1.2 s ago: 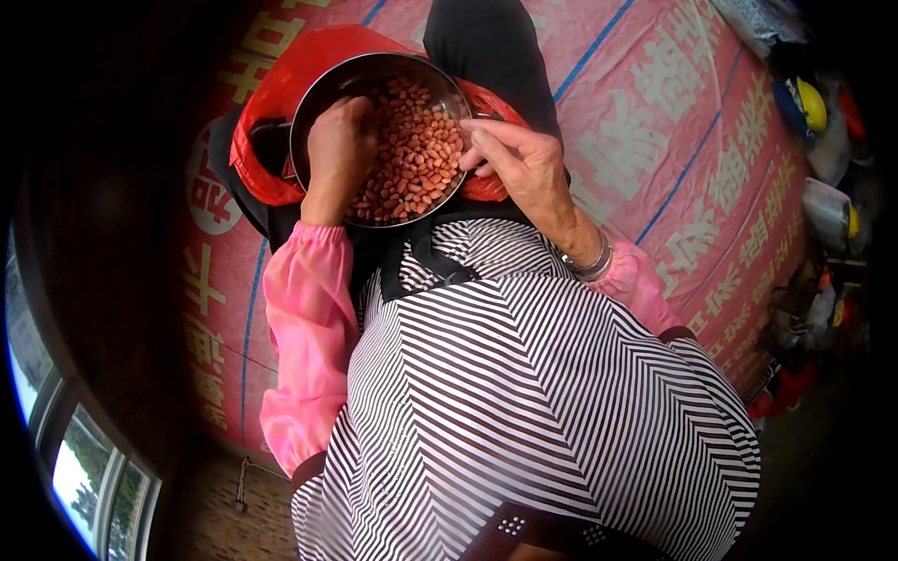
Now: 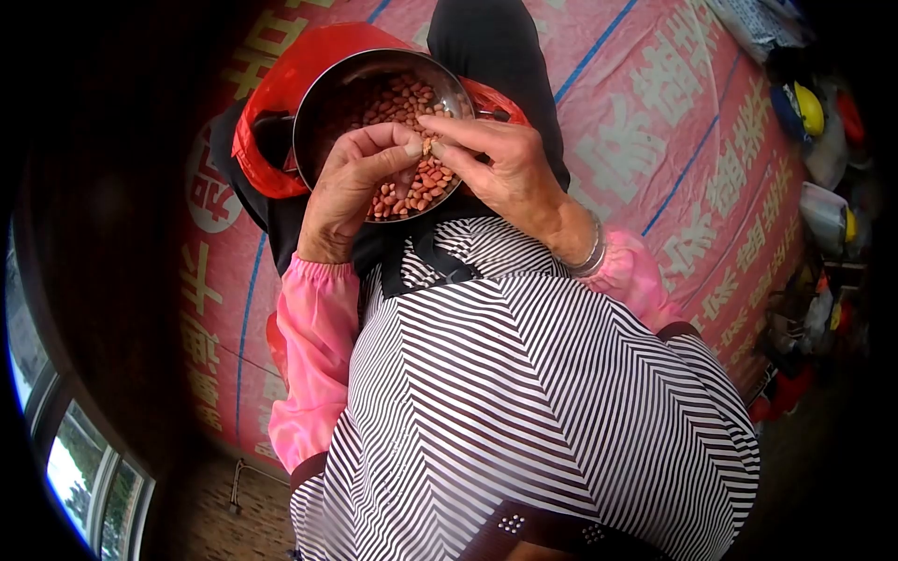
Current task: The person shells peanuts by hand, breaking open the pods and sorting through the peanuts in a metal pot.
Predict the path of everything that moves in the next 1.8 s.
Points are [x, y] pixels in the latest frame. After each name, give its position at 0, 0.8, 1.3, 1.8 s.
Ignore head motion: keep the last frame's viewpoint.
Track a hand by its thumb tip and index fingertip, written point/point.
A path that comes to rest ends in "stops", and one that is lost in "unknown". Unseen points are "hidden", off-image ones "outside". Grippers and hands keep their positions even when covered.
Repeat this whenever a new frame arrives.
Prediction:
left hand: [416, 145]/[423, 148] [422, 161]/[421, 158] [291, 94]/[283, 100] [264, 97]/[250, 84]
right hand: [439, 148]/[428, 126] [439, 162]/[431, 148] [451, 135]/[437, 123] [514, 110]/[507, 91]

